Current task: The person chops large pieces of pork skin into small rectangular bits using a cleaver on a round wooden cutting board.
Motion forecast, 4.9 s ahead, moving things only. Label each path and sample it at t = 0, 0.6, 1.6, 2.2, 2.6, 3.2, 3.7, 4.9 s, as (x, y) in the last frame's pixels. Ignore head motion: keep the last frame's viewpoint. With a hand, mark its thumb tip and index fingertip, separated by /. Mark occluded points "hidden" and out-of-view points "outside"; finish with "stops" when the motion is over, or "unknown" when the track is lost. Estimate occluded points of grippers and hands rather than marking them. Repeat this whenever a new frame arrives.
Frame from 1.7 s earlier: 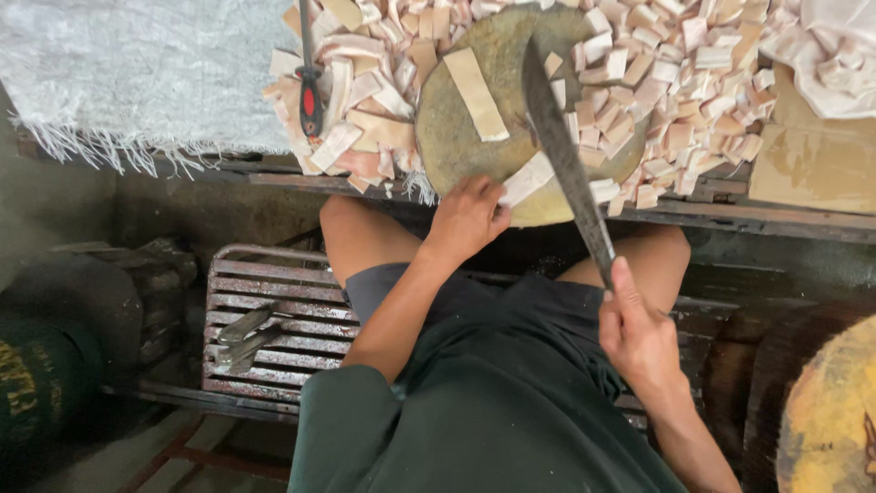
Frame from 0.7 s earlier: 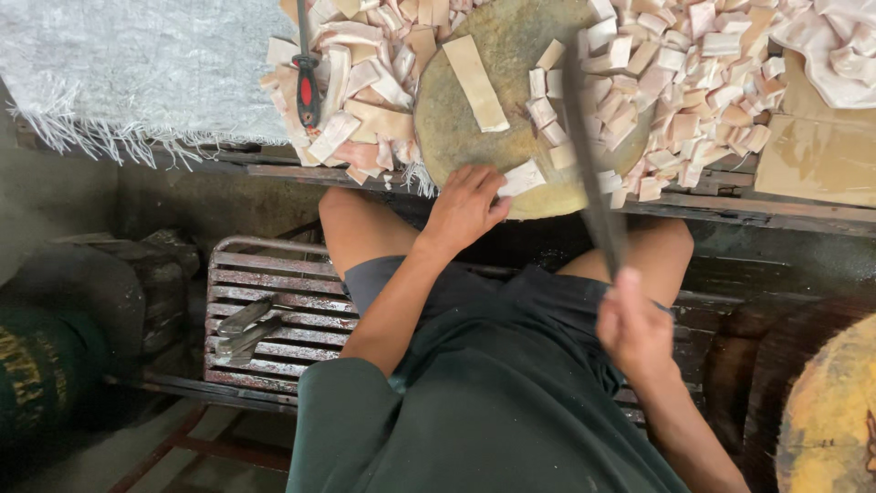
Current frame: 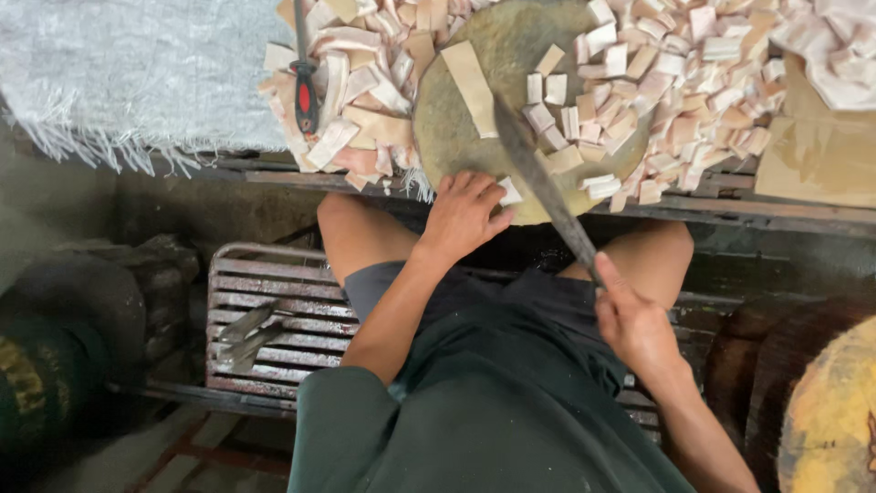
long steel cleaver: (561, 216) (722, 182) (605, 206) (676, 198) (634, 201) (644, 201) (639, 198) (591, 175)
flat tan pork skin strip: (471, 89) (471, 89) (492, 88) (539, 195) (531, 198) (526, 195) (518, 195) hidden
left hand: (512, 219)/(502, 195) (650, 72)/outside (494, 118)/(477, 80) (511, 223)/(520, 198) (511, 219)/(513, 201) (515, 215)/(511, 201) (510, 216)/(503, 198) (377, 143)/(373, 115)
right hand: (599, 301)/(602, 259) (686, 258)/(729, 226) (610, 254)/(615, 221) (655, 299)/(691, 263) (643, 298)/(668, 251) (631, 298)/(657, 263) (624, 295)/(649, 258) (627, 251)/(627, 212)

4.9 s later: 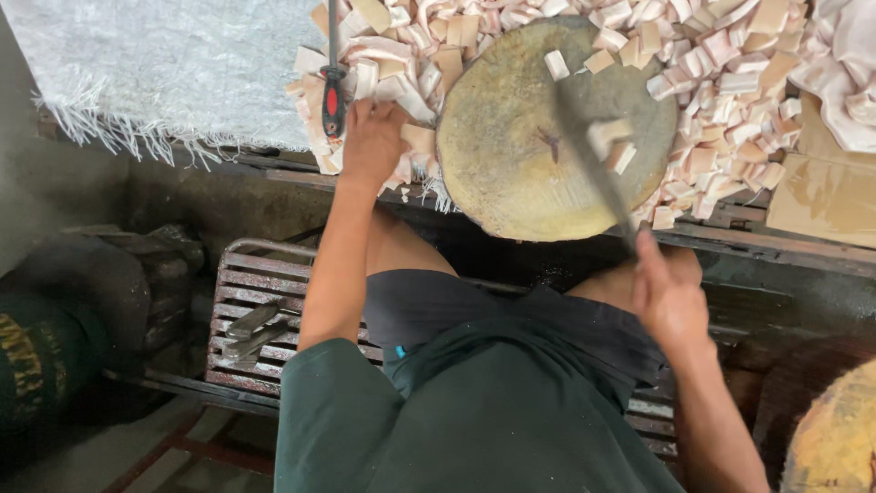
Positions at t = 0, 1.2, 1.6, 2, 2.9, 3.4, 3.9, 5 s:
long steel cleaver: (610, 196) (793, 224) (588, 237) (591, 231) (633, 212) (615, 221) (574, 236) (651, 155)
pink pork skin strip: (390, 130) (554, 210) (549, 211) (551, 206) (525, 204) (523, 207) (505, 210) hidden
left hand: (405, 146)/(404, 119) (546, 231)/(552, 187) (537, 230)/(532, 208) (532, 229)/(530, 210) (512, 228)/(507, 214) (515, 229)/(509, 213) (426, 189)/(418, 164) (386, 171)/(390, 129)
right hand: (641, 273)/(644, 236) (719, 341)/(785, 321) (616, 325)/(627, 281) (614, 321)/(631, 281) (633, 319)/(659, 285) (618, 318)/(638, 282) (601, 327)/(611, 287) (650, 224)/(666, 191)

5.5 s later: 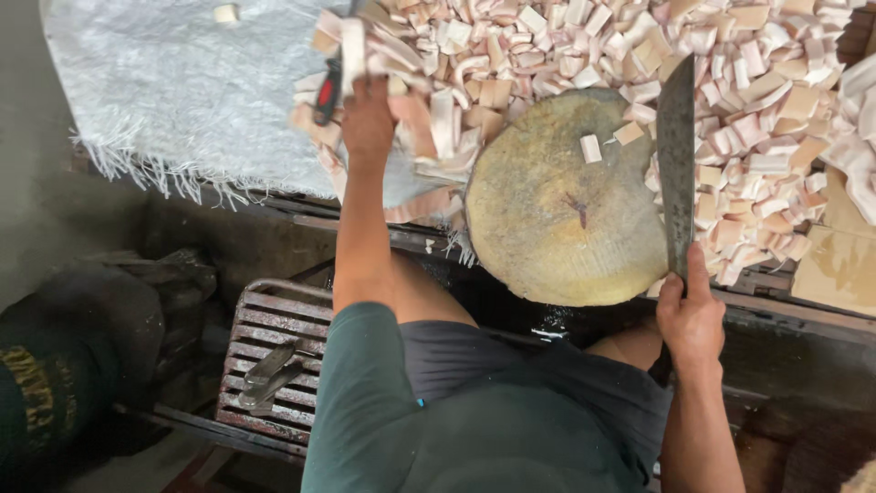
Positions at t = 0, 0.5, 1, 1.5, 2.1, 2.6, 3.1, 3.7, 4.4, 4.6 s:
long steel cleaver: (677, 212) (682, 231) (693, 289) (755, 318) (697, 313) (698, 304) (668, 317) (575, 324) (702, 276) (703, 289)
pinkish white pork skin strip: (420, 207) (438, 210) (460, 199) (597, 265) (581, 274) (583, 272) (573, 277) (558, 283) hidden hidden
narrow pork skin strip: hidden (353, 195) (353, 195) (353, 195) (353, 195) (353, 195) (353, 195) (353, 195) (365, 168) (460, 214)
left hand: (390, 113)/(383, 77) (433, 226)/(415, 197) (460, 227)/(459, 212) (570, 289)/(580, 268) (561, 297)/(561, 271) (559, 290)/(559, 271) (559, 294)/(553, 273) (421, 218)/(397, 200) (368, 177)/(367, 177) (455, 218)/(455, 210)
right hand: (675, 278)/(696, 247) (677, 288)/(700, 253) (680, 355)/(706, 314) (722, 407)/(765, 386) (678, 410)/(710, 380) (672, 399)/(703, 372) (654, 405)/(684, 379) (638, 404)/(638, 365) (706, 339)/(725, 300) (701, 357)/(725, 318)

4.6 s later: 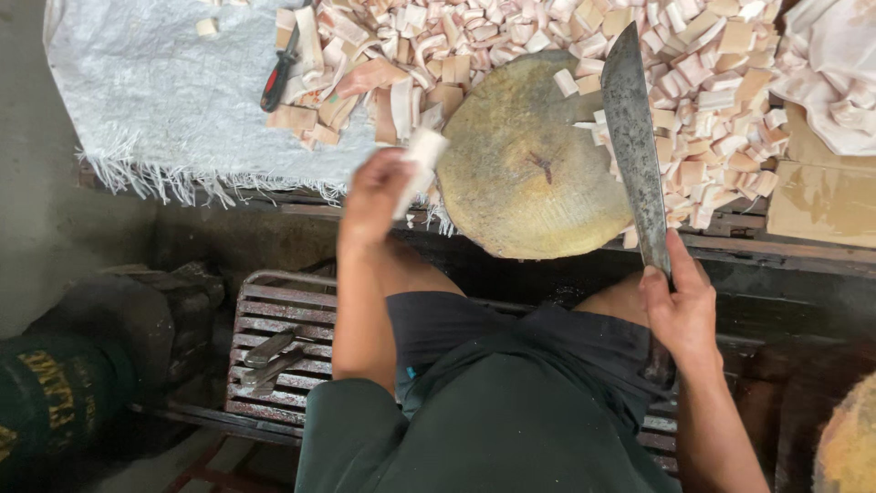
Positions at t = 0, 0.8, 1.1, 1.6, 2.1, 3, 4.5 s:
long steel cleaver: (647, 205) (628, 232) (569, 236) (554, 241) (560, 236) (630, 231) (579, 239)
narrow pork skin strip: (418, 168) (537, 213) (529, 214) (519, 221) (534, 202) hidden hidden
white fatty pork skin strip: (402, 107) (402, 107) (402, 107) (402, 107) (402, 100) (552, 220) (533, 223)
left hand: (411, 170)/(411, 164) (521, 230)/(520, 204) (522, 229)/(516, 205) (504, 230)/(497, 207) (412, 124)/(392, 87) (519, 244)/(533, 218) (519, 241)/(514, 233)
right hand: (653, 270)/(672, 231) (645, 325)/(661, 285) (603, 326)/(604, 282) (599, 330)/(599, 282) (618, 315)/(612, 276) (639, 307)/(658, 265) (610, 321)/(614, 278)

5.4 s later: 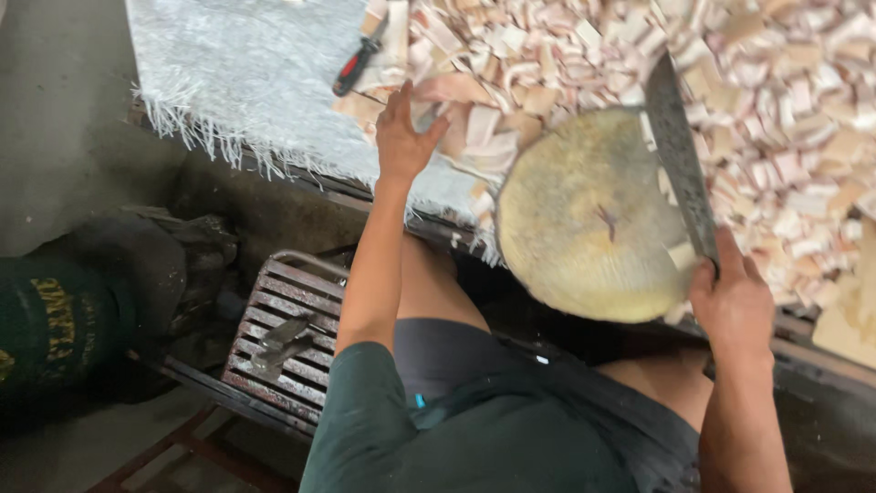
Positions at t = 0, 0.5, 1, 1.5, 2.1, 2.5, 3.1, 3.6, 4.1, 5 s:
long steel cleaver: (691, 192) (615, 149) (615, 149) (615, 149) (615, 149) (615, 149) (615, 149) (772, 244) (746, 293) (725, 330)
handful of pork skin strips: (404, 48) (418, 60) (406, 49) (467, 129) (464, 156) stops
pointed pork skin strip: hidden hidden hidden (376, 54) (376, 54) (380, 35) (516, 164) (632, 256) (649, 270) (651, 263)
left hand: (450, 123)/(410, 84) (435, 85)/(376, 47) (420, 66)/(390, 30) (478, 141)/(453, 98) (403, 134)/(375, 95) (384, 103)/(378, 86) (502, 162)/(496, 144) (611, 268)/(619, 239) (621, 282)/(631, 263) (617, 281)/(618, 265)
right hand: (708, 263)/(721, 233) (530, 136)/(554, 92) (405, 48)/(402, 17) (477, 135)/(473, 100) (403, 84)/(391, 47) (408, 55)/(398, 35) (738, 254)/(788, 235) (731, 314)/(753, 294) (699, 321)/(701, 306) (700, 392)/(721, 355)

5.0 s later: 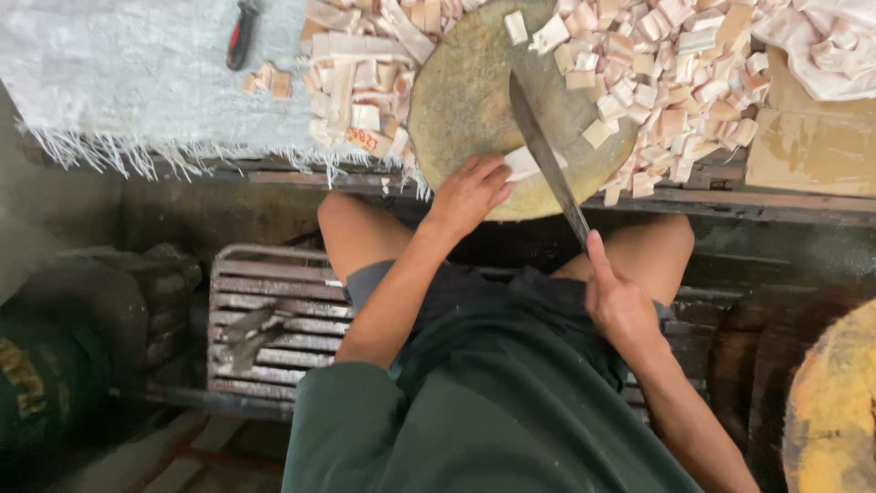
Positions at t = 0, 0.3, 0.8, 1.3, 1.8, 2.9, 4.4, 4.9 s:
long steel cleaver: (560, 188) (626, 165) (586, 181) (566, 188) (583, 156) (593, 157) (567, 183) (558, 184)
pointed pork skin strip: (527, 163) (514, 170) (506, 176) (501, 180) hidden hidden hidden hidden
long rectangular pork skin strip: (353, 47) (353, 47) (353, 47) (353, 47) (352, 65) (517, 166) (504, 174) (499, 174)
left hand: (507, 192)/(504, 176) (497, 200)/(499, 178) (497, 197)/(497, 181) (477, 192)/(486, 171) (365, 112)/(360, 70) (497, 201)/(507, 171) (490, 198)/(487, 179) (494, 196)/(487, 181)
right hand: (600, 274)/(606, 232) (630, 273)/(655, 234) (615, 280)/(626, 241) (595, 277)/(607, 233) (608, 222)/(614, 184) (612, 253)/(633, 212) (606, 270)/(608, 228) (597, 272)/(600, 228)

